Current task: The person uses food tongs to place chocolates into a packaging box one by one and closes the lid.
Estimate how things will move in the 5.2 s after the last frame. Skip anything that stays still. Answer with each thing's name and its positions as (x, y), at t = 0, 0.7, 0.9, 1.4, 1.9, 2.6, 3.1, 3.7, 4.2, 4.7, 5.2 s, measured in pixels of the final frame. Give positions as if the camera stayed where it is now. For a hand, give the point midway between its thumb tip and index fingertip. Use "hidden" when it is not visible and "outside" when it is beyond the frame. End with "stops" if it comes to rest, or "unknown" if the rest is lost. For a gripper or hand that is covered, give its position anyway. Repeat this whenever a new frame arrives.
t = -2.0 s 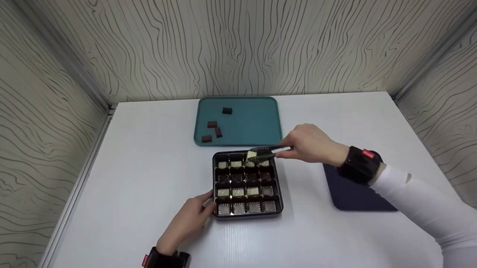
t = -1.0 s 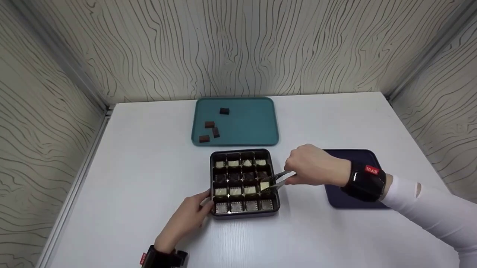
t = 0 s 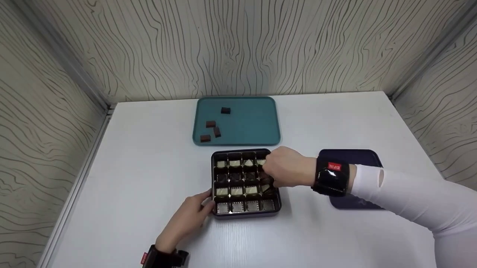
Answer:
metal food tongs: (268, 182) (263, 146) (250, 136) (220, 126) (216, 131) (216, 132) (227, 132) (226, 134) (231, 145) (232, 195) (223, 199)
brown chocolate piece: (217, 132) (217, 132) (217, 132) (217, 132) (216, 133) (216, 134) (222, 134) (221, 136) (218, 148) (222, 198) hidden
left hand: (220, 202) (220, 202) (220, 201) (220, 202) (220, 201) (219, 201) (221, 203) (223, 207) (223, 211) stops
right hand: (285, 187) (278, 156) (262, 144) (230, 131) (229, 129) (228, 130) (239, 134) (237, 136) (248, 150) (249, 198) (236, 203)

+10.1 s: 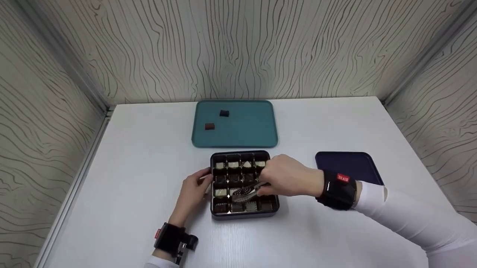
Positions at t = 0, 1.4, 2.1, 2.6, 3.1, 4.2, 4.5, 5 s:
metal food tongs: (252, 191) (235, 201) (250, 185) (246, 136) (227, 120) (220, 120) (218, 119) (251, 141)
brown chocolate piece: (238, 196) (235, 206) stops
brown chocolate piece: (209, 126) (209, 126) (209, 126) (209, 126) (209, 126) (208, 125) (206, 123) (230, 147)
right hand: (271, 199) (247, 205) (268, 188) (262, 146) (240, 128) (234, 125) (234, 126) (269, 151)

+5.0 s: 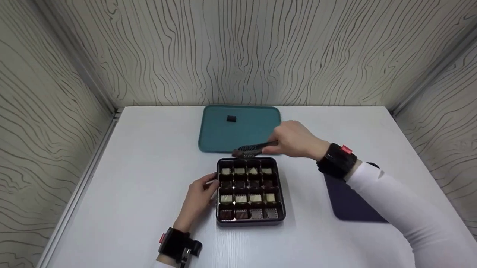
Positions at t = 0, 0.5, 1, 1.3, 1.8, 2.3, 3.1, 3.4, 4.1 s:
metal food tongs: (259, 148) (279, 194) (275, 205) (268, 206) hidden hidden (274, 162) (267, 137) (246, 114)
brown chocolate piece: (238, 153) (257, 202) (257, 211) stops
right hand: (277, 158) (295, 202) (293, 210) (286, 212) (273, 206) (271, 210) (291, 172) (280, 150) (259, 123)

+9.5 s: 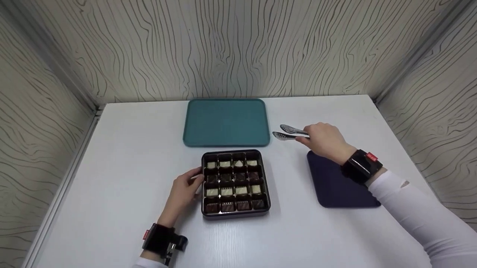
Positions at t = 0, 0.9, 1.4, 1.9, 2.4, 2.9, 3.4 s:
metal food tongs: (297, 134) (281, 127) (283, 133) stops
navy square box lid: (343, 179) (343, 179) (343, 179) (343, 179) (343, 179) (340, 174) (323, 159)
left hand: (209, 178) (209, 178) (209, 178) (209, 178) (209, 178) (209, 178) (203, 166)
right hand: (308, 147) (289, 145) (296, 143) (363, 165) (377, 183) (376, 182) (358, 162)

